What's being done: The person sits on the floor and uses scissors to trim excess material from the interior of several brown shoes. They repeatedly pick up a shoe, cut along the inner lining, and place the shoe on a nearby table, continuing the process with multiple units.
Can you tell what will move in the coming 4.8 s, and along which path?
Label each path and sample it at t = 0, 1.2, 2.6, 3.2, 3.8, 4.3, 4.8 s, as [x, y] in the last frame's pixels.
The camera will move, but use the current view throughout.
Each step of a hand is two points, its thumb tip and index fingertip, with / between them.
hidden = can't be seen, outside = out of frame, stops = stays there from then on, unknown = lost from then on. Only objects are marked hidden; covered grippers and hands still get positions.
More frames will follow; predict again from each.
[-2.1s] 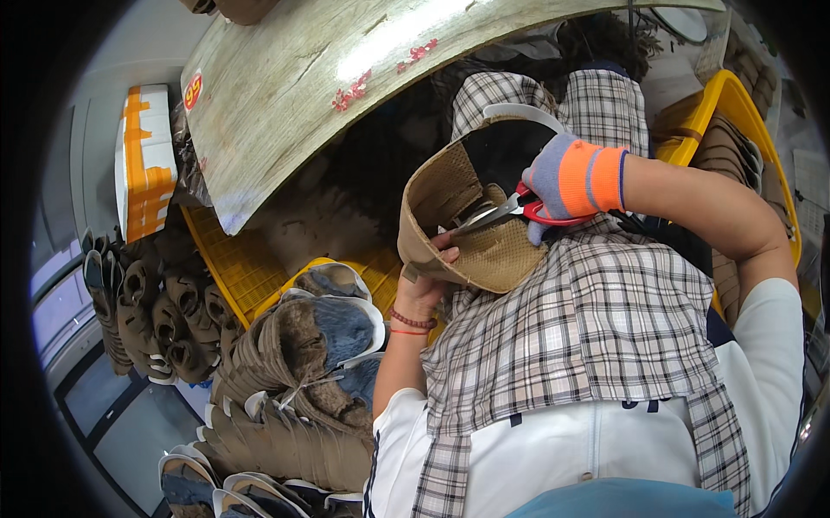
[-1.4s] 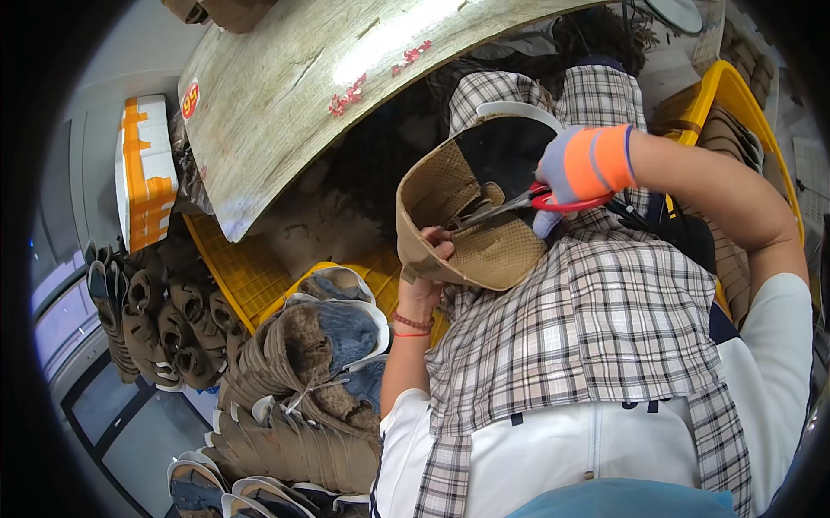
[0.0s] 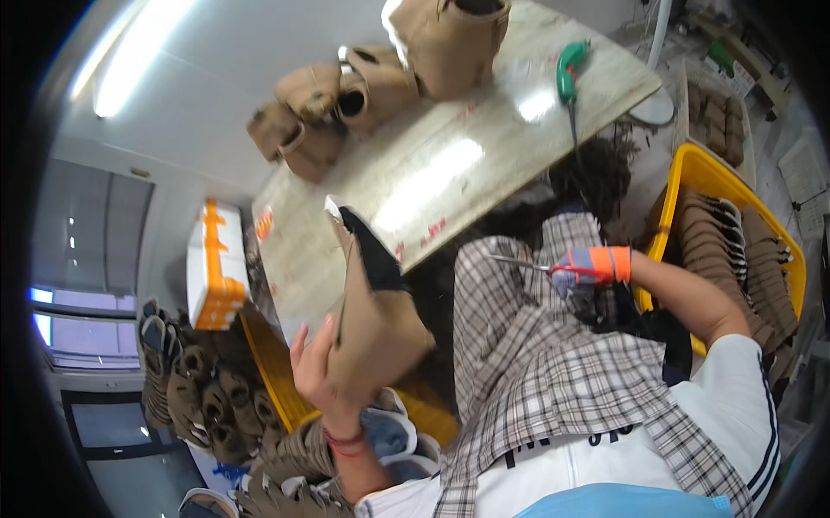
red-handled scissors: [542, 268] [544, 260] [529, 277] [525, 297] [531, 284] [532, 287] [529, 279]
brown shoe upper: [373, 317] [438, 11] hidden hidden hidden hidden hidden
brown shoe upper: [309, 91] [309, 91] [481, 334] [488, 328] stops
left hand: [339, 338]/[339, 312] outside [441, 333]/[437, 308] [448, 336]/[445, 317] [460, 337]/[454, 319] [459, 336]/[456, 321] [453, 338]/[454, 325]
right hand: [555, 282]/[562, 292] [552, 275]/[553, 292] [550, 277]/[541, 257] [544, 298]/[533, 280] [550, 286]/[542, 269] [549, 292]/[540, 274] [547, 285]/[541, 267]

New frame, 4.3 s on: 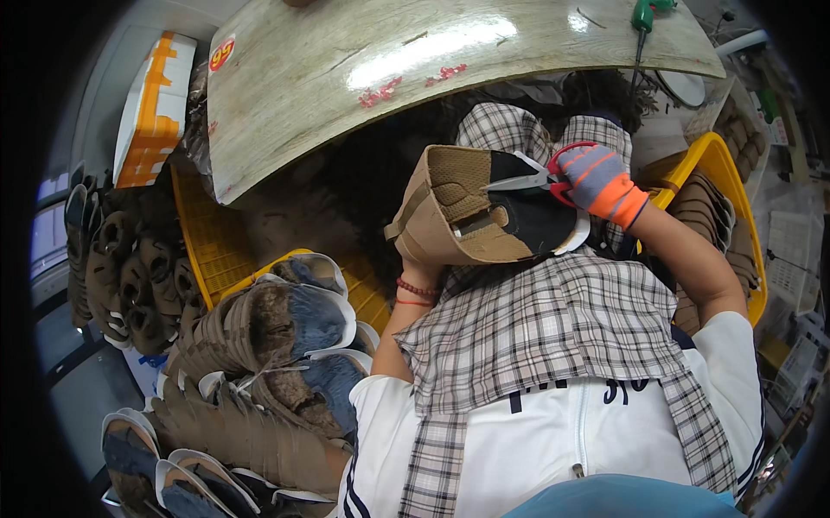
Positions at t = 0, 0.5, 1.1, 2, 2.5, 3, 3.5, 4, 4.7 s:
red-handled scissors: [541, 180] [543, 169] [527, 231] [532, 227] [531, 226] [537, 228] [489, 218] stops
brown shoe upper: [473, 206] [470, 210] [458, 221] [461, 220] [460, 218] [460, 217] [449, 216] stops
left hand: [438, 209]/[436, 190] [433, 209]/[434, 195] [424, 246]/[426, 234] [433, 253]/[427, 233] [433, 253]/[428, 237] [434, 253]/[430, 236] [425, 251]/[430, 240] stops
right hand: [557, 192]/[555, 169] [560, 184]/[561, 163] [547, 241]/[544, 216] [557, 228]/[550, 210] [560, 224]/[552, 208] [563, 226]/[558, 207] [525, 210]/[518, 195] stops

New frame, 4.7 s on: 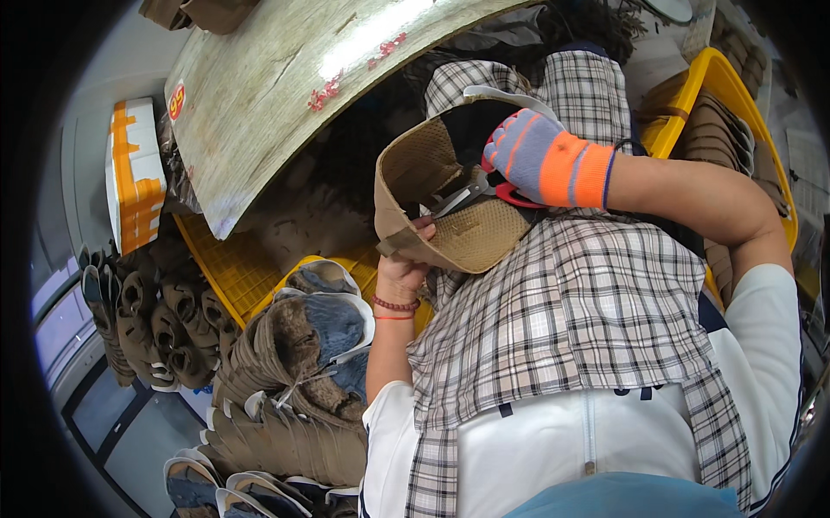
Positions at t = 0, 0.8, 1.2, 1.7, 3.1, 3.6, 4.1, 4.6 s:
red-handled scissors: [477, 188] [517, 177] [510, 180] [483, 194] [505, 179] [547, 110] [544, 121] [561, 116]
brown shoe upper: [446, 188] [457, 192] [455, 191] [451, 191] [449, 186] outside hidden hidden
left hand: [425, 232]/[428, 218] [430, 233]/[424, 218] [435, 235]/[426, 220] [431, 235]/[423, 218] [389, 209]/[397, 196] unknown
right hand: [517, 174]/[505, 161] [543, 194]/[538, 153] [534, 206]/[536, 156] [506, 229]/[529, 181] [522, 214]/[552, 179] [560, 138]/[534, 131] [549, 141]/[543, 157] [570, 139]/[566, 157]

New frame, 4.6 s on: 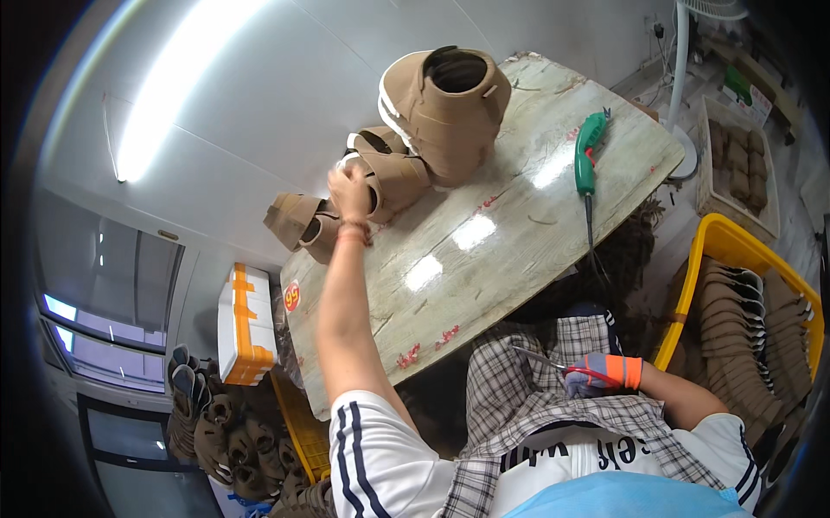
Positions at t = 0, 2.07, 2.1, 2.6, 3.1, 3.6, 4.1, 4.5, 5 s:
red-handled scissors: [564, 369] [538, 387] [540, 386] [547, 380] [545, 389] [548, 415] [545, 425] stops
brown shoe upper: [385, 185] [501, 415] [501, 415] [499, 415] [496, 417] [494, 412] [497, 428] stops
left hand: [353, 169]/[350, 169] [472, 423]/[464, 408] [471, 424]/[464, 409] [472, 422]/[463, 407] [475, 426]/[460, 411] [467, 442]/[464, 433] [476, 449]/[470, 443] [477, 449]/[475, 439] [478, 451]/[477, 438]
right hand: [567, 388]/[569, 397] [557, 387]/[548, 373] [560, 386]/[551, 373] [566, 386]/[559, 370] [564, 389]/[556, 374] [563, 418]/[559, 399] [564, 425]/[554, 410] [566, 421]/[557, 410] [571, 419]/[564, 405]

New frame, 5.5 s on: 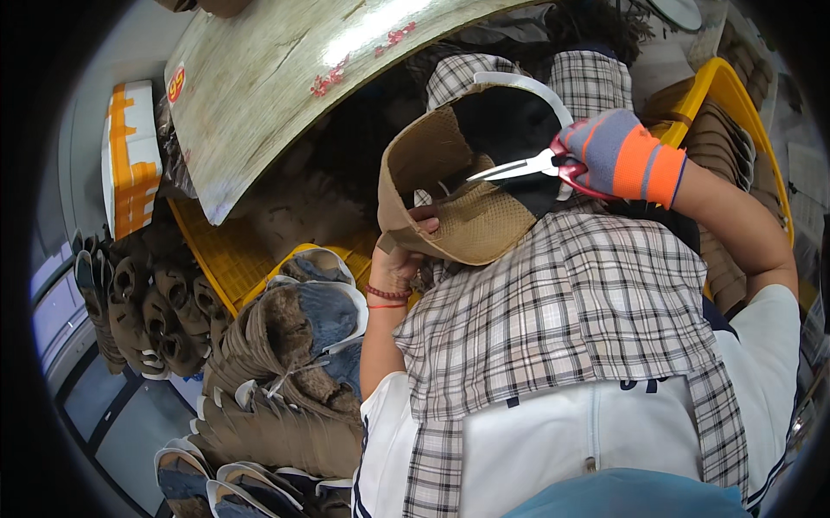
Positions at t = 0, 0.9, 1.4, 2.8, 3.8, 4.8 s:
red-handled scissors: [543, 162] [527, 162] [517, 184] [522, 184] [507, 163] [515, 176]
left hand: [431, 225]/[433, 211] [436, 237]/[437, 222] [440, 238]/[441, 221] [417, 173]/[417, 155] [413, 174]/[406, 152] [395, 170]/[393, 150]
right hand: [571, 176]/[562, 151] [548, 187]/[547, 142] [545, 220]/[549, 168] [527, 160]/[575, 216] [506, 174]/[558, 186] [535, 204]/[558, 176]

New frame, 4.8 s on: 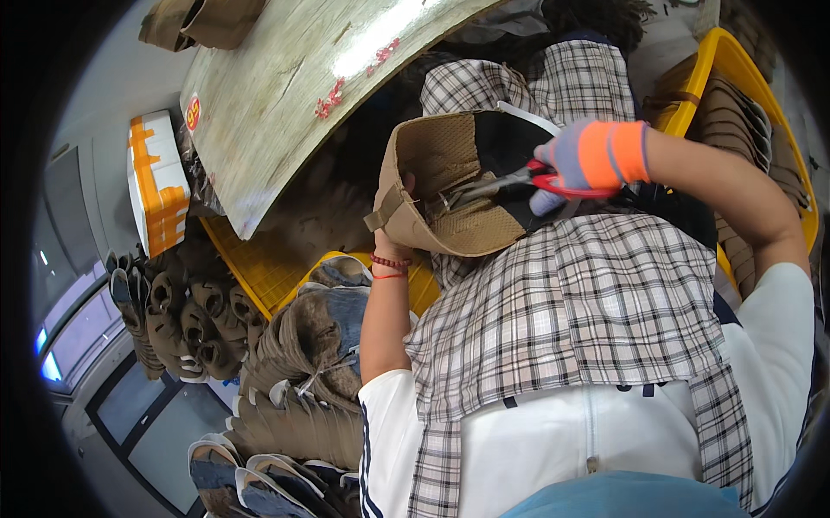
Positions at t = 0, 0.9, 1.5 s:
red-handled scissors: [516, 179] [527, 186] [556, 99]
brown shoe upper: [456, 183] [449, 184] [247, 89]
left hand: [405, 180]/[403, 160] [404, 188]/[399, 171] [222, 100]/[232, 77]
right hand: [535, 206]/[562, 173] [559, 209]/[560, 176] [556, 131]/[565, 104]

